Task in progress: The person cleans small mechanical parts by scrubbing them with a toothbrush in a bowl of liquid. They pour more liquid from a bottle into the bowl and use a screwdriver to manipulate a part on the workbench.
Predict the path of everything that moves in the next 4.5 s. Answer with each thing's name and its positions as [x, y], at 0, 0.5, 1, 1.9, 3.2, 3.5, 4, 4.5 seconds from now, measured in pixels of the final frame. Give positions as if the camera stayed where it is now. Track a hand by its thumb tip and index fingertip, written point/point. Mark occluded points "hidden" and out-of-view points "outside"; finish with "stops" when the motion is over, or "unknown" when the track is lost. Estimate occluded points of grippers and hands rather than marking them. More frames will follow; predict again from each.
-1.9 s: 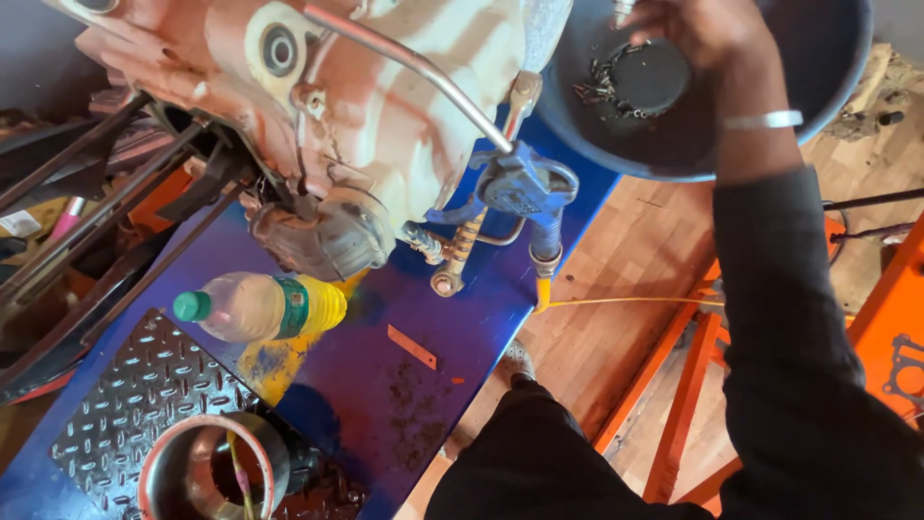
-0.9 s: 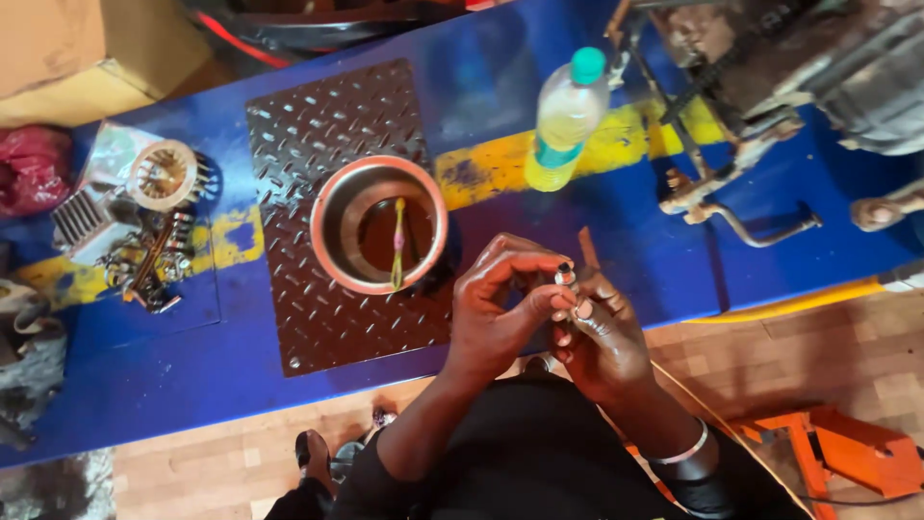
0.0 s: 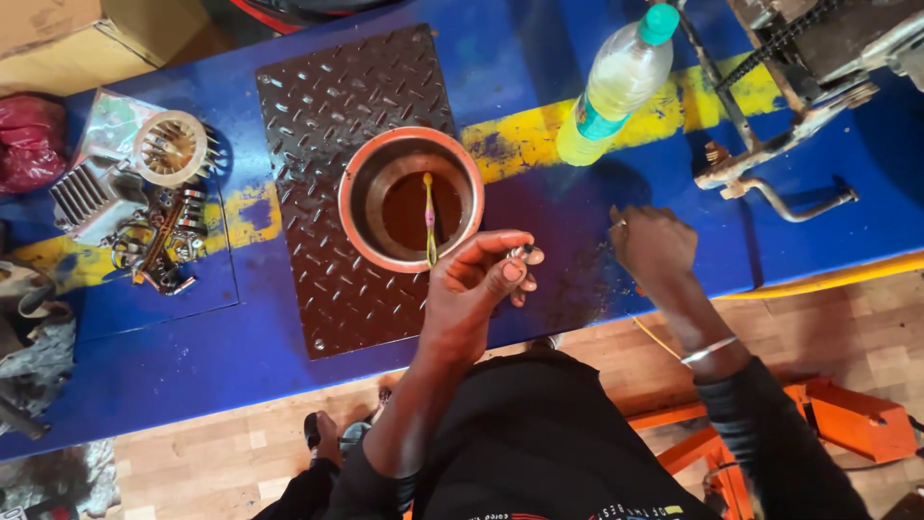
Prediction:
spark plug: [518, 256] [531, 247] [570, 259] [576, 270] [576, 269] [582, 274] [592, 277] [590, 281]
short flat metal blade: [608, 239] [592, 268] [587, 251] [599, 261] [598, 271] [605, 270] [615, 275] [619, 281]
left hand: [517, 265]/[524, 240] [535, 256]/[538, 234] [570, 265]/[578, 243] [580, 285]/[585, 253] [594, 285]/[591, 255] [605, 292]/[602, 259] [616, 293]/[613, 268] [617, 298]/[621, 272]
right hand: [616, 220]/[629, 228] [608, 263]/[608, 250] [602, 256]/[602, 245] [616, 262]/[617, 252] [618, 283]/[626, 270] [622, 274]/[632, 259] [626, 278]/[640, 265] [642, 280]/[644, 265]

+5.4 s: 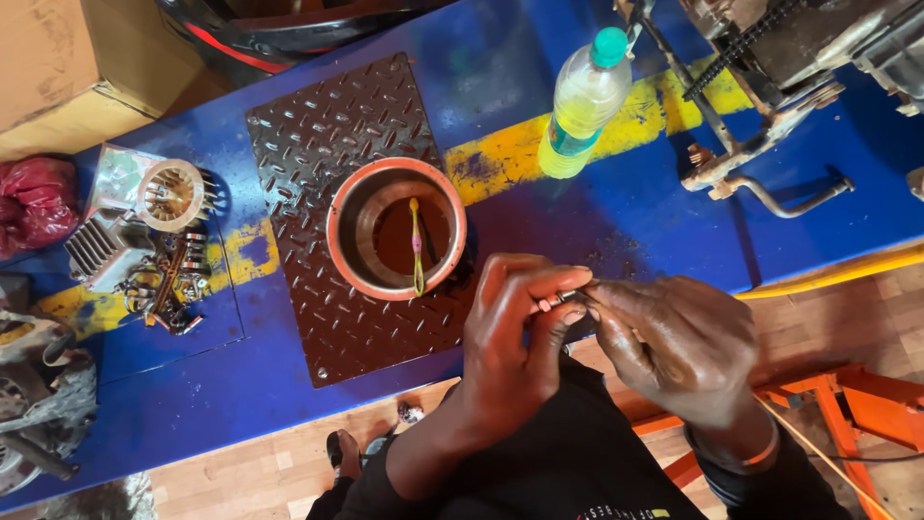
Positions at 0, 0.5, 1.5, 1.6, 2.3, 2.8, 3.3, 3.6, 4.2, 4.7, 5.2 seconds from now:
spark plug: [557, 299] [559, 293] hidden hidden [550, 318] [559, 319] [574, 317] [472, 280] [358, 238] [401, 230] [391, 223]
short flat metal blade: [585, 293] [578, 292] hidden hidden [582, 312] [589, 309] [584, 297] [580, 273] [574, 243] stops
green and pink toothbrush: [416, 246] [416, 246] [416, 246] [416, 246] [416, 246] [416, 246] [416, 246] [416, 246] [388, 244] [366, 242] [378, 229]
left hand: [570, 300]/[574, 270] [558, 295]/[569, 270] [566, 305]/[571, 284] [571, 304]/[572, 283] [552, 318]/[556, 309] [581, 325]/[565, 305] [567, 308]/[560, 288] [447, 247]/[456, 236] [344, 220]/[362, 222] [388, 215]/[402, 222] [379, 211]/[397, 216]
right hand: [602, 297]/[605, 281] [597, 299]/[599, 282] [592, 313]/[594, 291] [597, 308]/[595, 288] [604, 323]/[595, 305] [611, 323]/[611, 309] [595, 304]/[590, 295] [567, 241]/[568, 238] [406, 257]/[419, 243] [399, 284]/[387, 241] [407, 261]/[395, 225]

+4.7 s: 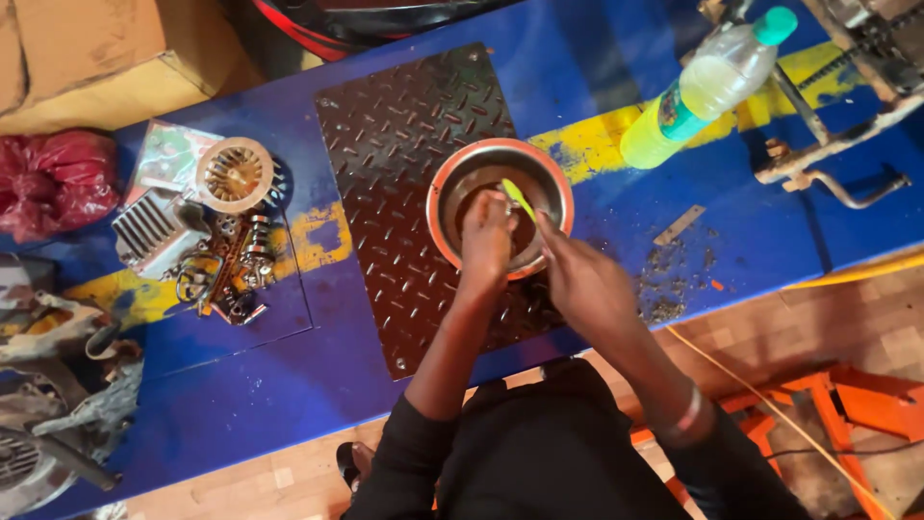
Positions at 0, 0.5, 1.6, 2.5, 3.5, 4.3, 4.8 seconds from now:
green and pink toothbrush: [531, 214] [524, 204] [531, 213] [536, 221] [539, 234] [548, 221] [547, 215]
right hand: [548, 260]/[539, 215] [538, 240]/[526, 202] [549, 264]/[537, 217] [551, 267]/[544, 222] [560, 267]/[551, 215] [566, 268]/[553, 225] [565, 261]/[552, 216]

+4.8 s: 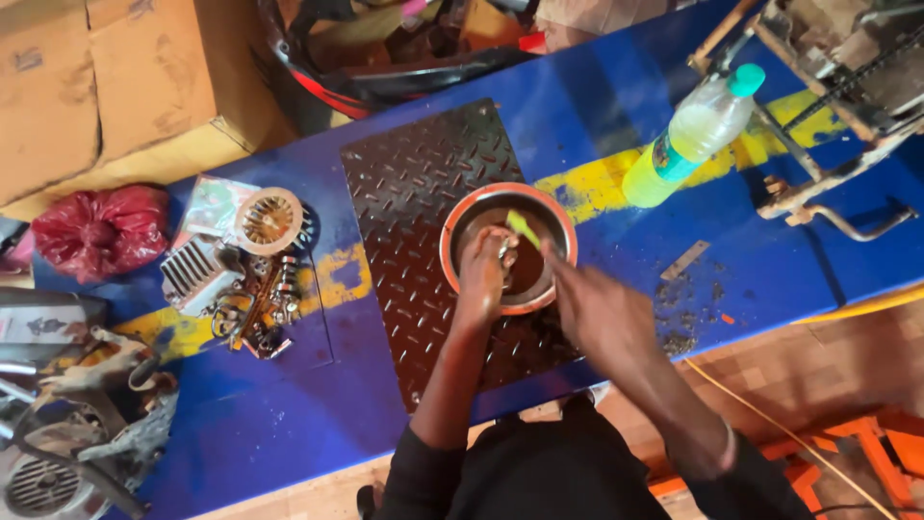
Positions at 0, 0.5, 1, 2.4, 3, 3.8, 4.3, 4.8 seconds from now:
right hand: [556, 285]/[542, 244] [545, 267]/[539, 257] [548, 290]/[541, 254] [552, 290]/[537, 251] [564, 304]/[548, 257] [548, 283]/[535, 248] [568, 293]/[551, 259] [557, 268]/[544, 241]

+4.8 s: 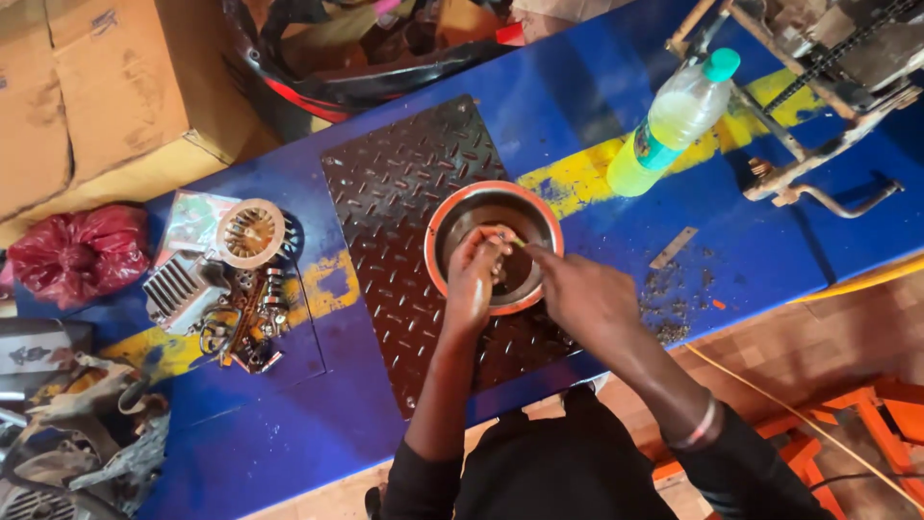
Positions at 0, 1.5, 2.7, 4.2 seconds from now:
left hand: [496, 241]/[508, 237] [499, 231]/[510, 233] [475, 237]/[485, 242] [488, 236]/[497, 232]
right hand: [546, 268]/[531, 241] [566, 291]/[554, 253] [538, 293]/[523, 255] [542, 275]/[534, 241]

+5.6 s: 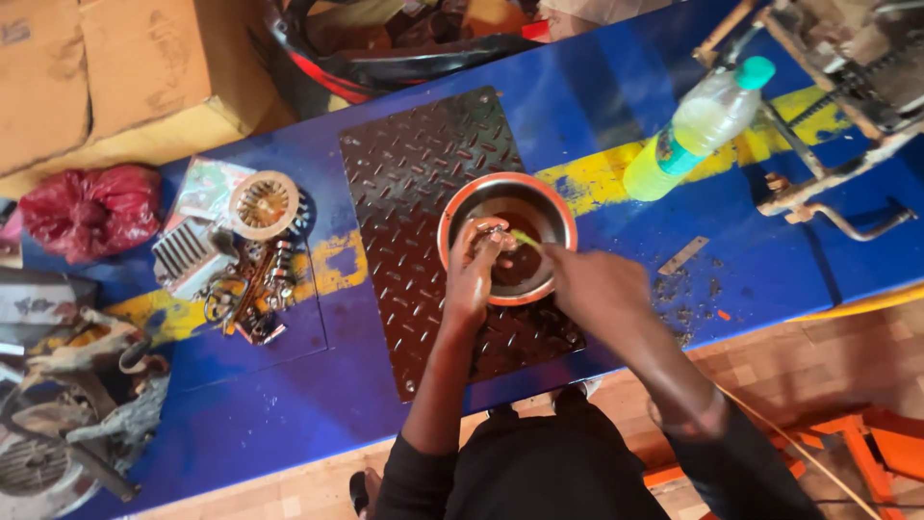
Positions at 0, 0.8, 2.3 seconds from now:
left hand: [496, 233]/[504, 223] [503, 237]/[514, 237] [469, 217]/[503, 224]
right hand: [558, 267]/[544, 251] [557, 278]/[546, 244] [542, 292]/[534, 260]

